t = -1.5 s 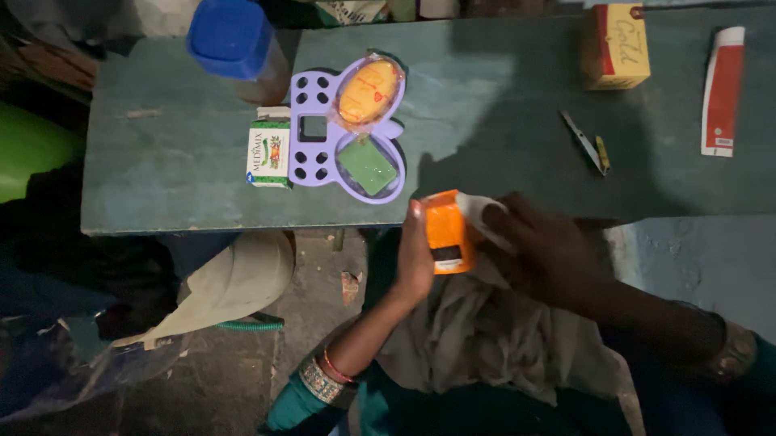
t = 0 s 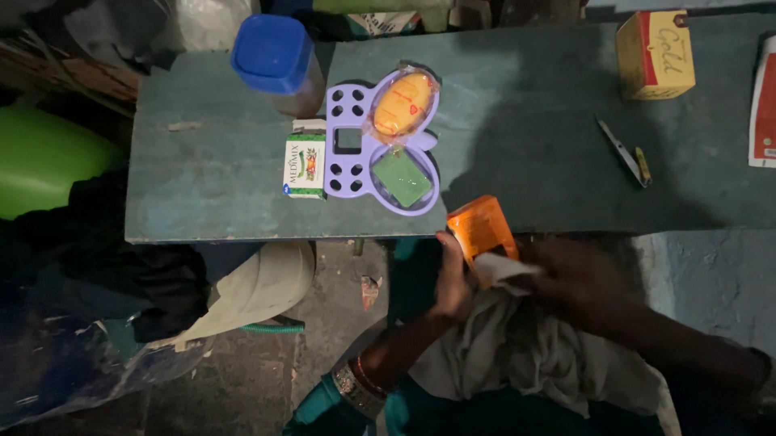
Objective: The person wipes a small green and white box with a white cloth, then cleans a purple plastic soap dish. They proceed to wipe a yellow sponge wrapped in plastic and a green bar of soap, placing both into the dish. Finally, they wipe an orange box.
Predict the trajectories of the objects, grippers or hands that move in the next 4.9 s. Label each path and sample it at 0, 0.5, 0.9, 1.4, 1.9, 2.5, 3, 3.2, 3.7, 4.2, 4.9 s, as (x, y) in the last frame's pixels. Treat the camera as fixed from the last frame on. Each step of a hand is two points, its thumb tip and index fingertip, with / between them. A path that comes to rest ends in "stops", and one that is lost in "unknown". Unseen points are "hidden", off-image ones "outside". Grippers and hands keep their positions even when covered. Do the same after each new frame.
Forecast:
orange Santoor soap box: (483, 236) (493, 256) (496, 267) (486, 259) (512, 264) (503, 247) (516, 258) (525, 267) (526, 254) (505, 241) (488, 213)
white cloth: (524, 345) (523, 354) (524, 352) (525, 350) (524, 351) (529, 345) (527, 350) (529, 357) (531, 355) (531, 351) (525, 329)
left hand: (455, 253)/(453, 235) (462, 250)/(485, 246) (475, 257)/(480, 268) (480, 273)/(475, 266) (516, 287)/(512, 246) (493, 252)/(499, 244) (506, 274)/(501, 244) (500, 279)/(499, 239) (513, 278)/(503, 234) (509, 266)/(493, 227) (486, 251)/(466, 202)
right hand: (524, 296)/(510, 272) (523, 307)/(517, 275) (520, 312)/(547, 281) (531, 300)/(536, 260) (527, 298)/(519, 249) (537, 267)/(547, 252) (540, 289)/(532, 243) (526, 309)/(513, 267) (525, 293)/(518, 271) (542, 277)/(530, 281) (544, 260)/(537, 240)

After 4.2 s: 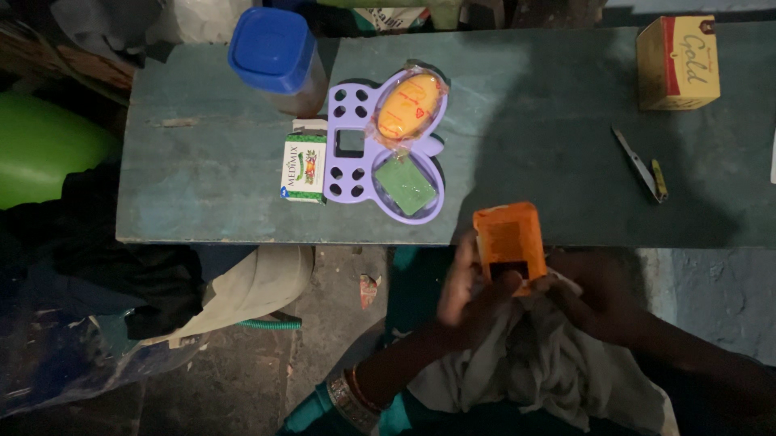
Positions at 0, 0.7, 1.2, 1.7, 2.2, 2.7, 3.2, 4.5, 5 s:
orange Santoor soap box: (510, 246) (493, 216) (509, 236) (522, 275) (534, 280) (525, 268) (497, 246) (486, 270) (485, 265)
white cloth: (533, 357) (528, 335) (532, 339) (540, 353) (537, 359) (536, 355) (534, 345) (527, 362) (524, 361)
left hand: (515, 273)/(498, 230) (490, 255)/(470, 204) (501, 272)/(492, 227) (523, 292)/(521, 247) (522, 292)/(479, 217) (511, 281)/(502, 250) (466, 255)/(480, 233) (503, 288)/(494, 247) (466, 279)/(484, 275)
right hand: (547, 282)/(534, 285) (550, 265)/(543, 244) (548, 265)/(544, 247) (546, 269)/(548, 241) (541, 272)/(536, 235) (545, 272)/(552, 261) (542, 280)/(548, 227) (541, 311)/(522, 274) (531, 312)/(513, 244)

